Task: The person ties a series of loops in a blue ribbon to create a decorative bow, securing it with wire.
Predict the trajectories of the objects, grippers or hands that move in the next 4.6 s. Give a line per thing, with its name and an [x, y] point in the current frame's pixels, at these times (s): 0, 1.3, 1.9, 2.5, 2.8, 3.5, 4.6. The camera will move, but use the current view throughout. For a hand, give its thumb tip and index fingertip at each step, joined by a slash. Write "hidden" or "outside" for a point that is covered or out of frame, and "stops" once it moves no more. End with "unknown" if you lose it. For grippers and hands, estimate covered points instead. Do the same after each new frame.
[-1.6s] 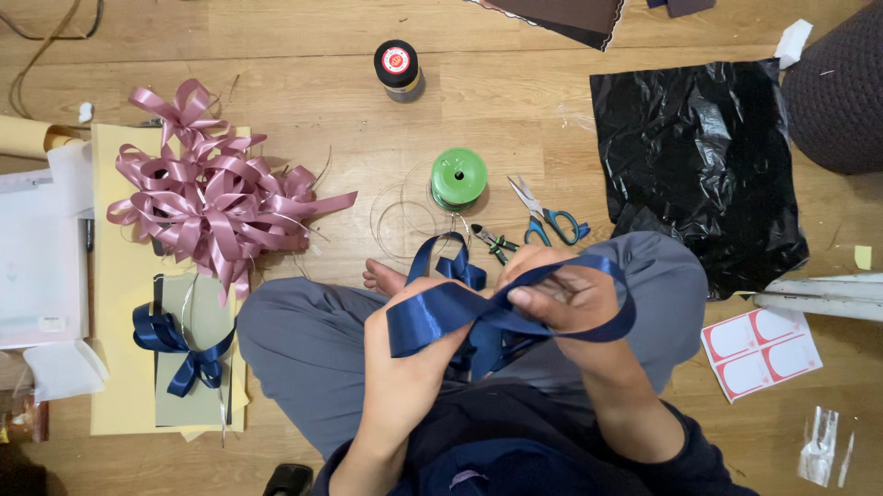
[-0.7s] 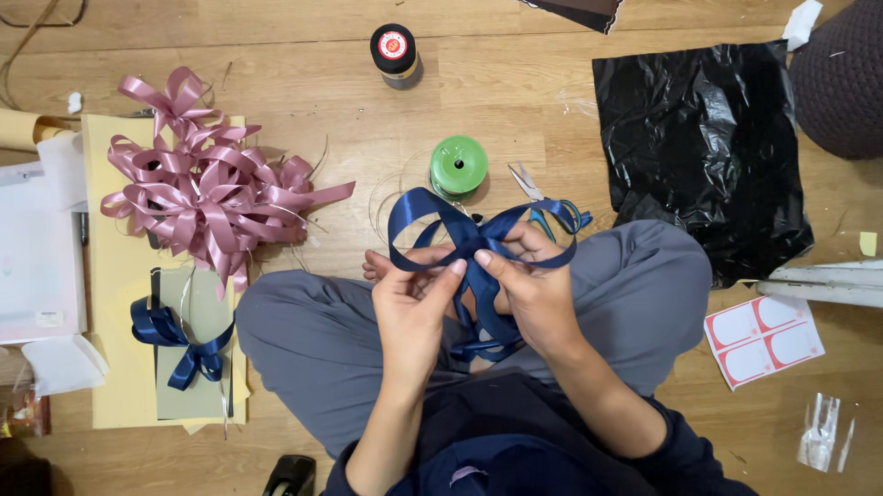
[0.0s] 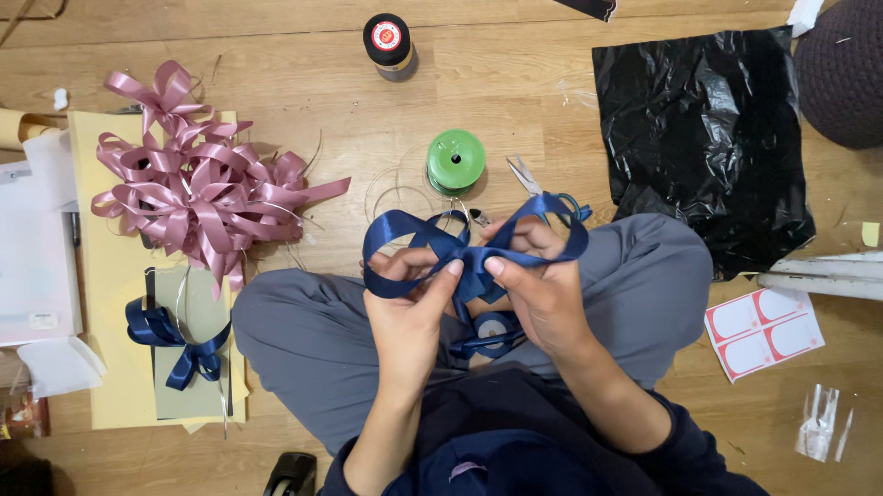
blue satin ribbon bow: [473, 262] [464, 257] [470, 263] [474, 254] [480, 256] [492, 358] [405, 280]
left hand: [453, 265]/[439, 262] [456, 260]/[443, 236] [474, 270]/[448, 232] [470, 271]/[491, 256] [474, 258]/[484, 254] [503, 374]/[456, 362] [346, 274]/[364, 289]
right hand: [484, 255]/[492, 232] [483, 276]/[487, 238] [471, 269]/[471, 226] [478, 251]/[490, 250] [491, 252]/[497, 256] [475, 257]/[413, 256] [407, 348]/[435, 334]

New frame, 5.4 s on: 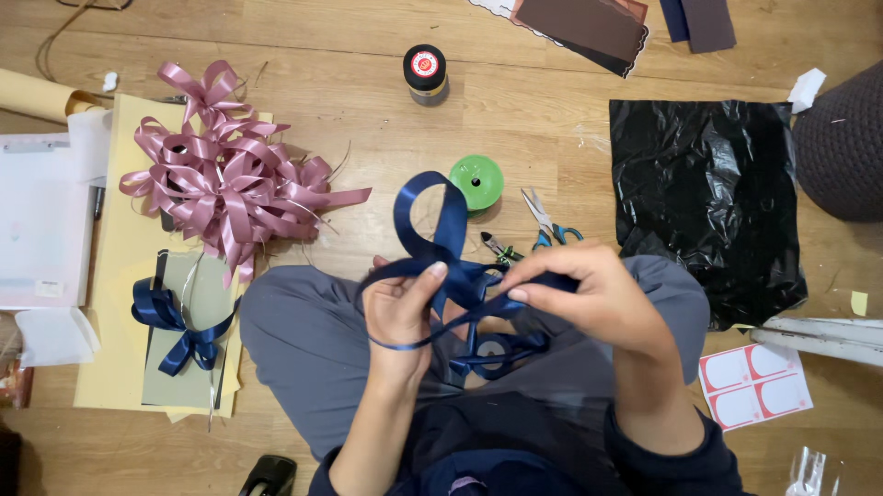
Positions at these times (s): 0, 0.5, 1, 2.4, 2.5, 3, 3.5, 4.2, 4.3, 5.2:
blue satin ribbon bow: [448, 273] [461, 283] [470, 284] [469, 276] [470, 276] [453, 320] [447, 321] [499, 310] [504, 321] [494, 298]
left hand: [441, 264]/[433, 264] [472, 279]/[460, 265] [461, 285]/[452, 280] [478, 285]/[464, 263] [477, 281]/[467, 264] [451, 325]/[455, 301] [444, 325]/[465, 304] [487, 315]/[481, 309] [488, 310]/[482, 308] [488, 303]/[480, 291]
right hand: [511, 293]/[503, 288] [480, 282]/[481, 269] [486, 282]/[482, 272] [486, 269]/[482, 261] [488, 272]/[482, 263] [660, 253]/[687, 247] [506, 282]/[510, 276] [545, 293]/[548, 285] [548, 292]/[552, 287] [536, 279]/[537, 274]

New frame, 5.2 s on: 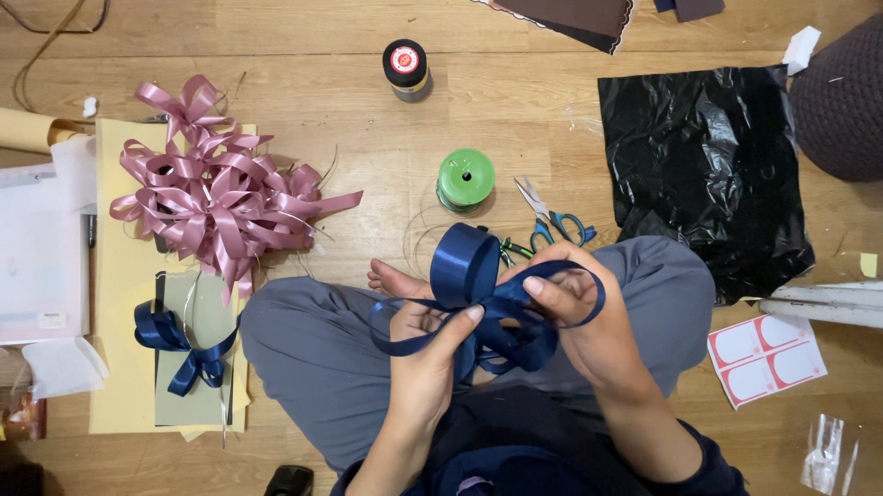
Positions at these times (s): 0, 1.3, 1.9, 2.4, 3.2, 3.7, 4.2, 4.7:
blue satin ribbon bow: [484, 303] [455, 282] [484, 298] [481, 309] [481, 297] [484, 297] [486, 292] [488, 282]
left hand: [480, 308]/[470, 296] [453, 278]/[442, 260] [491, 309]/[478, 284] [493, 298]/[480, 292] [486, 295]/[472, 283] [487, 302]/[470, 288] [479, 302]/[503, 304] [475, 289]/[470, 273]
right hand: [525, 281]/[526, 275] [486, 305]/[493, 302] [514, 277]/[500, 261] [503, 289]/[507, 292] [495, 297]/[489, 287] [486, 304]/[480, 296] [495, 296]/[492, 286] [511, 291]/[510, 282]

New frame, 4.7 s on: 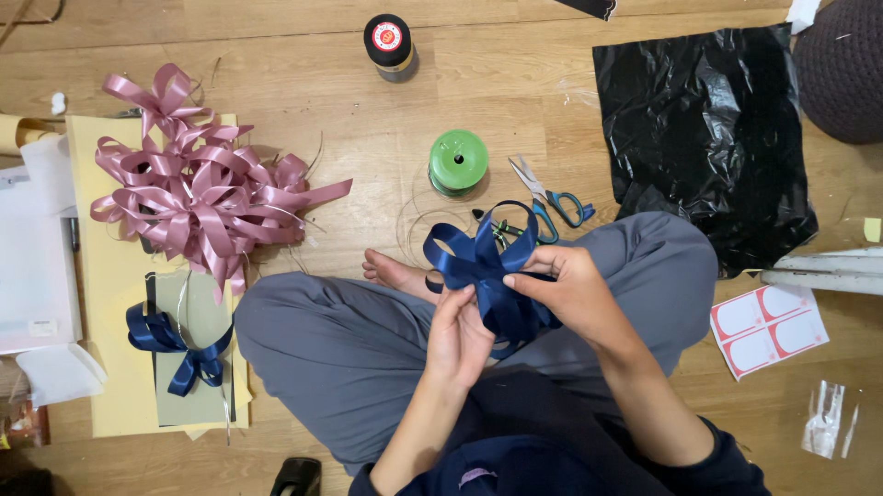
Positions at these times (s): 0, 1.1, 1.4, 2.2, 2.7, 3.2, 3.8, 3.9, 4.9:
blue satin ribbon bow: [487, 273] [488, 270] [476, 276] [477, 291] [448, 268] [368, 300] [408, 306] [408, 298] [448, 315]
silver twist-tie wire: hidden hidden hidden [525, 243] [525, 243] [525, 243] [532, 245] [549, 246] [564, 284]
left hand: [474, 281]/[468, 265] [499, 272]/[476, 252] [478, 274]/[462, 263] [481, 282]/[480, 280] [455, 250]/[456, 274] [363, 299]/[375, 294] [404, 314]/[394, 329] [404, 303]/[392, 316] [444, 317]/[437, 305]
right hand: [511, 281]/[510, 271] [498, 273]/[497, 269] [529, 269]/[525, 255] [540, 229]/[534, 224] [498, 306]/[487, 264] [489, 290]/[481, 287] [526, 229]/[524, 239] [548, 230]/[549, 241] [529, 281]/[525, 280]

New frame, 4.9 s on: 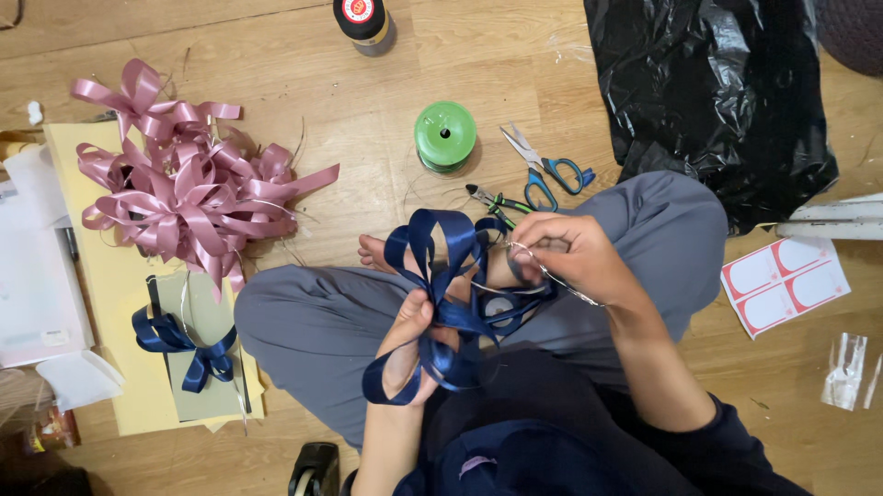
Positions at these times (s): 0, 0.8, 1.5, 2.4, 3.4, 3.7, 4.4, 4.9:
blue satin ribbon bow: [435, 300] [461, 297] [475, 321] [476, 288] [472, 286] [460, 279] [477, 298] [477, 311]
silver twist-tie wire: [538, 267] [564, 289] [568, 339] [497, 355] [445, 281] [567, 232] [460, 384] [425, 393]
left hand: [431, 302]/[422, 292] [447, 304]/[446, 291] [475, 332]/[464, 321] [475, 315]/[489, 318] [473, 301]/[462, 287] [454, 293]/[444, 274] [475, 309]/[465, 291] [476, 328]/[475, 315]
right hand: [516, 259]/[513, 258] [503, 268]/[486, 271] [510, 338]/[499, 323] [504, 283]/[524, 281] [512, 281]/[502, 279] [569, 245]/[582, 217] [501, 300]/[501, 295] [491, 322]/[491, 302]

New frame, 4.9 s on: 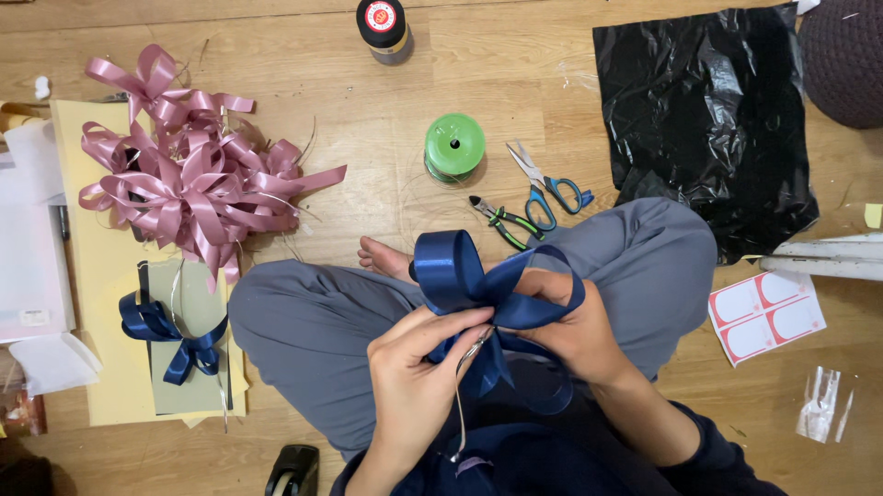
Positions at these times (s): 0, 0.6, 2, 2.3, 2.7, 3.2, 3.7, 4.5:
blue satin ribbon bow: [488, 310] [498, 324] [501, 328] [501, 329] [508, 331] [509, 331] [493, 326] [515, 327]
silver twist-tie wire: [466, 365] [470, 378] [468, 367] [488, 375] [461, 364] [423, 362] [435, 288] [506, 278]
left hand: [488, 325]/[489, 312] [493, 337]/[496, 330] [489, 338]/[490, 332] [484, 335]/[484, 326] [491, 342]/[492, 330] [492, 333]/[491, 325] [472, 315]/[467, 310] [501, 324]/[497, 315]
right hand: [500, 323]/[499, 304] [493, 342]/[505, 327] [497, 331]/[496, 330] [496, 335]/[488, 321] [494, 338]/[473, 298] [489, 323]/[485, 314] [504, 305]/[483, 296] [482, 265]/[458, 242]

